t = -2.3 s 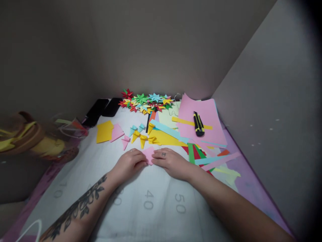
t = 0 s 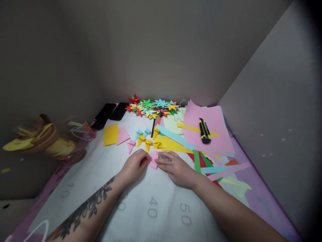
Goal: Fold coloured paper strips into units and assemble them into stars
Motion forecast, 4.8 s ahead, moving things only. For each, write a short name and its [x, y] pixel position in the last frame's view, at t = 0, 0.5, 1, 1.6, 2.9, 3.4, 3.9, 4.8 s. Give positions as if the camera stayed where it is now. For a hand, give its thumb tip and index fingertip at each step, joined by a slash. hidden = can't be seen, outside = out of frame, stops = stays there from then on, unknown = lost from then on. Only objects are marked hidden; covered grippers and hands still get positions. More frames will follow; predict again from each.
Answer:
pink folded paper piece: [153, 159] [154, 160] [162, 171] [158, 153] [159, 164] stops
left hand: [147, 160]/[150, 161] [148, 159]/[152, 159] [154, 160]/[154, 158] [152, 160]/[155, 159] [152, 177]/[160, 176] [153, 176]/[160, 176] [157, 176]/[163, 172] [157, 177]/[162, 177]
right hand: [167, 169]/[156, 168] [166, 166]/[156, 167] [163, 163]/[162, 162] [165, 156]/[165, 147] [164, 167]/[162, 170] [163, 159]/[163, 163] [162, 159]/[163, 163] [163, 159]/[165, 159]

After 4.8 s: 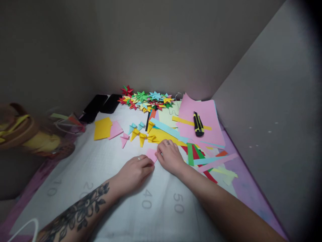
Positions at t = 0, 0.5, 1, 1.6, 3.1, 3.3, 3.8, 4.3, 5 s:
left hand: [151, 170]/[156, 170] [150, 174]/[153, 172] [146, 166]/[148, 162] [143, 160]/[146, 148] [150, 156]/[150, 158] [150, 155]/[150, 158] [150, 155]/[150, 158] [151, 155]/[149, 155] [144, 148]/[143, 146]
right hand: [157, 152]/[159, 152] [161, 158]/[155, 158] [162, 162]/[155, 163] [162, 162]/[154, 164] [159, 168]/[151, 170] [157, 170]/[151, 171] [159, 169]/[152, 172] [160, 169]/[153, 173] [160, 176]/[155, 176]

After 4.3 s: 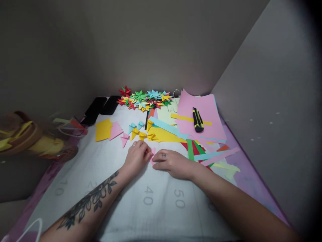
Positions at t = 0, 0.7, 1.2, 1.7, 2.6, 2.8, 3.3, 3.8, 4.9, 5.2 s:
pink folded paper piece: [153, 155] [149, 154] [148, 151] [150, 156] [146, 151] [147, 152] [142, 147] [149, 148] [149, 157] [148, 157]
left hand: [151, 153]/[149, 153] [144, 147]/[142, 145] [140, 146]/[141, 146] [144, 155]/[148, 151] [148, 152]/[143, 143] [149, 154]/[145, 145] [143, 148]/[137, 142] [144, 148]/[139, 142] [144, 158]/[147, 159] [149, 160]/[149, 159]
right hand: [160, 166]/[154, 170] [160, 173]/[156, 173] [154, 167]/[147, 163] [164, 157]/[158, 156] [157, 154]/[157, 158] [154, 155]/[155, 159] [157, 150]/[158, 152] [157, 150]/[158, 153] [155, 159]/[155, 159] [155, 158]/[154, 159]

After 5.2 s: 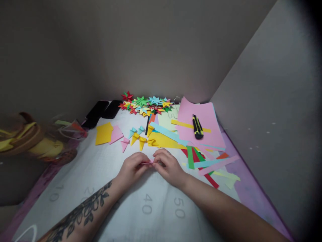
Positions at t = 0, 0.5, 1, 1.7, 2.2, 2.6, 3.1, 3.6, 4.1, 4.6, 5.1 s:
left hand: [149, 165]/[149, 164] [146, 165]/[148, 168] [149, 161]/[148, 162] [149, 160]/[144, 164] [151, 162]/[148, 163] [150, 165]/[151, 162] [145, 161]/[148, 163] [147, 163]/[151, 164] [147, 163]/[151, 163] [146, 161]/[150, 163] [148, 161]/[145, 149]

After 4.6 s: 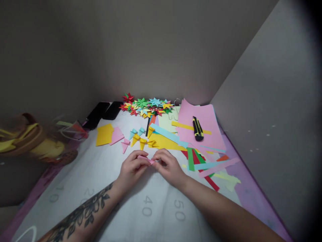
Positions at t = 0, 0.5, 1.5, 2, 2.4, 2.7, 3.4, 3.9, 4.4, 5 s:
pink folded paper piece: [148, 160] [146, 159] [153, 155] [153, 157] [155, 157] [153, 158] [156, 154] [157, 156] [161, 153] [151, 158]
left hand: [146, 163]/[150, 164] [148, 162]/[145, 150] [154, 163]/[147, 152] [151, 164]/[147, 155] [151, 162]/[149, 164] [152, 162]/[146, 163] [149, 162]/[151, 161] [152, 162]/[147, 162] [152, 161]/[150, 158] [143, 153]/[143, 157]

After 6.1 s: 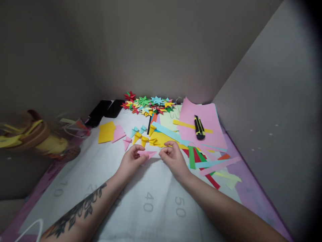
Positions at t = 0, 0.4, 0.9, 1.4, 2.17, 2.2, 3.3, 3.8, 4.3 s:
pink folded paper piece: [147, 154] [152, 161] [152, 158] [155, 156] [154, 155] [154, 155] [152, 161] [148, 155] [148, 159]
left hand: [149, 155]/[145, 151] [153, 162]/[149, 159] [151, 158]/[146, 155] [150, 167]/[151, 159] [150, 162]/[151, 162] [150, 161]/[150, 162] [152, 160]/[147, 154] [148, 155]/[142, 150] [151, 161]/[147, 156]
right hand: [159, 153]/[165, 146] [158, 156]/[160, 152] [156, 161]/[152, 161] [159, 159]/[156, 159] [157, 159]/[157, 159] [157, 159]/[157, 159] [154, 157]/[161, 154] [155, 157]/[162, 152] [155, 157]/[156, 159]

